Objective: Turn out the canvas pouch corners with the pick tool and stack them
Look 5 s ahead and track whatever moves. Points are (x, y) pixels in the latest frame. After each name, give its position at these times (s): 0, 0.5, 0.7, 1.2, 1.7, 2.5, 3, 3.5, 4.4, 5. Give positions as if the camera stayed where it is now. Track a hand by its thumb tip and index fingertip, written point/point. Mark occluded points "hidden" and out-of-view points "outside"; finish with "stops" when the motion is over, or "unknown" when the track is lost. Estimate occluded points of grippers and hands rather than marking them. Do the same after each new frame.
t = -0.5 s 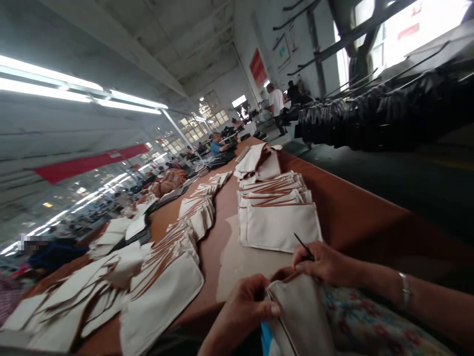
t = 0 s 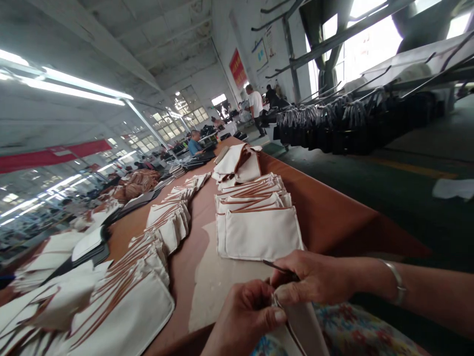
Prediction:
thin dark pick tool: (280, 268) (276, 262) (276, 267) (278, 265) (283, 265) (286, 271) (289, 269) (297, 293) (296, 262) (300, 270)
cream canvas pouch with brown trim: (300, 329) (297, 326) (296, 328) (295, 331) (300, 331) (305, 336) (297, 331) (298, 334) (291, 324) (293, 329)
left hand: (289, 316)/(285, 312) (278, 304)/(281, 307) (273, 303)/(273, 306) (280, 300)/(272, 309) (270, 301)/(274, 305) (265, 303)/(274, 310) (277, 307)/(275, 313) (287, 313)/(279, 325) (280, 314)/(271, 328) (284, 312)/(275, 326)
right hand: (282, 305)/(275, 295) (289, 316)/(284, 296) (285, 309)/(285, 303) (285, 305)/(283, 305) (282, 302)/(284, 302) (283, 308)/(283, 311) (285, 306)/(284, 305) (287, 308)/(290, 317) (294, 303)/(290, 301) (300, 312)/(289, 302)

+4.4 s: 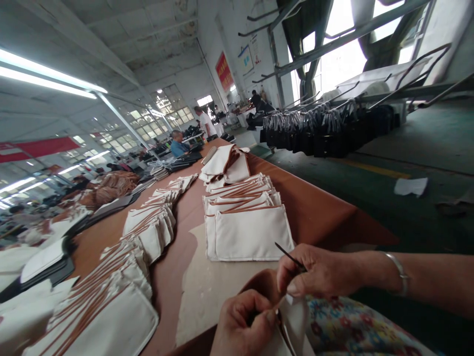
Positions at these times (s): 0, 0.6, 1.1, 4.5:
thin dark pick tool: (290, 257) (294, 266) (310, 278) (258, 175)
cream canvas pouch with brown trim: (287, 321) (289, 327) (290, 327) (219, 167)
left hand: (277, 312)/(269, 328) (281, 309)/(272, 326) (274, 314)/(274, 327) (253, 238)/(254, 227)
right hand: (291, 298)/(286, 297) (296, 307)/(285, 298) (300, 308)/(296, 313) (250, 185)/(251, 186)

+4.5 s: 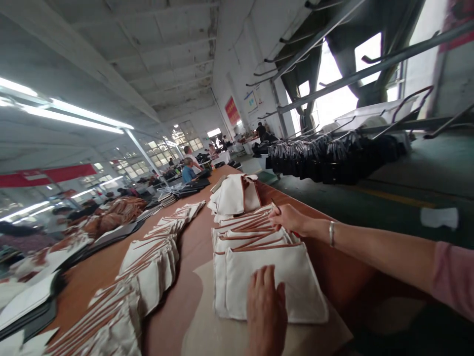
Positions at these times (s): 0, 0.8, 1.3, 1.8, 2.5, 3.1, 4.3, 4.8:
thin dark pick tool: (276, 207) (275, 256) (275, 326) outside (288, 336) (292, 341) (295, 353) (296, 349)
cream canvas pouch with brown trim: (274, 283) (269, 347) outside outside outside outside outside outside
right hand: (268, 217)/(268, 218) (271, 249)/(270, 245) outside outside outside outside outside outside

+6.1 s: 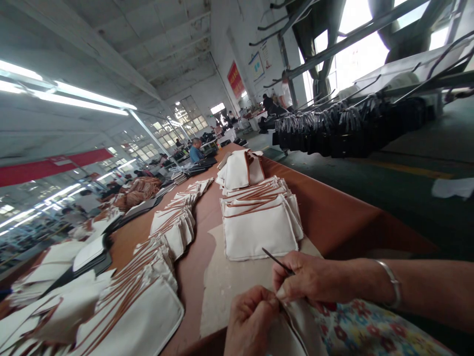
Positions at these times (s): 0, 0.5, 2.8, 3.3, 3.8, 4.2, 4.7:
thin dark pick tool: (278, 262) (282, 276) (294, 248) (290, 254) (285, 259) (289, 265) (289, 263)
cream canvas pouch with brown trim: (295, 330) (300, 338) (306, 274) (297, 293) (285, 317) (289, 318) (292, 318)
left hand: (275, 305)/(277, 318) (291, 309)/(285, 324) unknown
right hand: (284, 302)/(278, 298) (291, 309)/(284, 309) (290, 267)/(300, 268) unknown

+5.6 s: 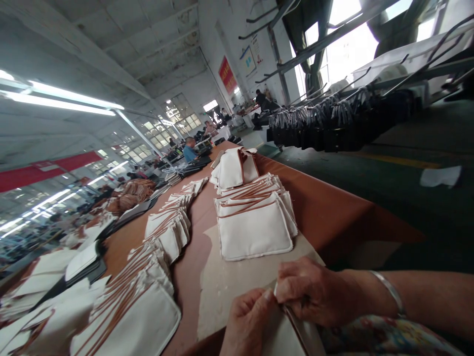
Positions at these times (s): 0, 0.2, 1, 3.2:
thin dark pick tool: hidden hidden (283, 265) (237, 146)
cream canvas pouch with brown trim: (290, 334) (292, 335) (302, 330) (201, 171)
left hand: (271, 289)/(274, 313) (282, 301)/(277, 320) (283, 308)/(276, 330) (259, 251)/(259, 244)
right hand: (291, 303)/(288, 311) (296, 310)/(291, 314) (285, 310)/(296, 312) (230, 165)/(232, 164)

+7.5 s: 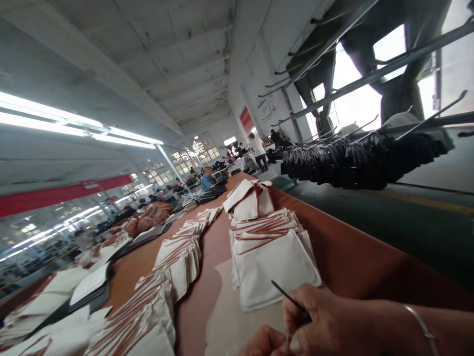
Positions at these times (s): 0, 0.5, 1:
thin dark pick tool: (290, 299) (294, 295) (302, 299)
right hand: outside/(292, 337) (303, 335)/(299, 336) (313, 353)/(308, 351)

